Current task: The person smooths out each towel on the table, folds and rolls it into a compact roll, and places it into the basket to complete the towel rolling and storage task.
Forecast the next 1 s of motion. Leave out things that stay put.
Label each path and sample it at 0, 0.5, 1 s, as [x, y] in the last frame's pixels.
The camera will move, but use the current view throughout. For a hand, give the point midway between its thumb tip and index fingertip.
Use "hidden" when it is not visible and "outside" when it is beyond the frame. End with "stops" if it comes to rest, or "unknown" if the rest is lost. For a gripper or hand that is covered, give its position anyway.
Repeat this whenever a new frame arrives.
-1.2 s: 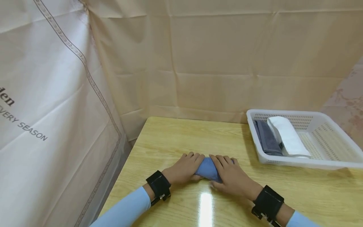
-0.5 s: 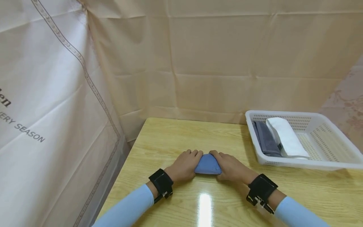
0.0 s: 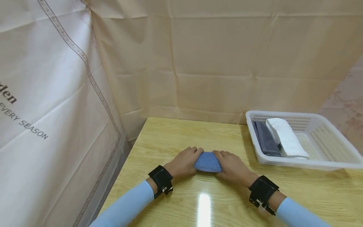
blue folded towel: [208, 162] [234, 126] hidden
left hand: [201, 160] [219, 146] unknown
right hand: [216, 162] [244, 133] unknown

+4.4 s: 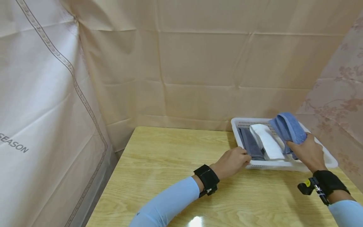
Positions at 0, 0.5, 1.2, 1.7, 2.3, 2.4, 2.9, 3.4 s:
blue folded towel: [289, 131] [292, 132] [293, 133] [292, 135] [291, 136] [291, 137] stops
right hand: [299, 138] [302, 139] [303, 141] [303, 143] [302, 145] [301, 146] [300, 149] [299, 150]

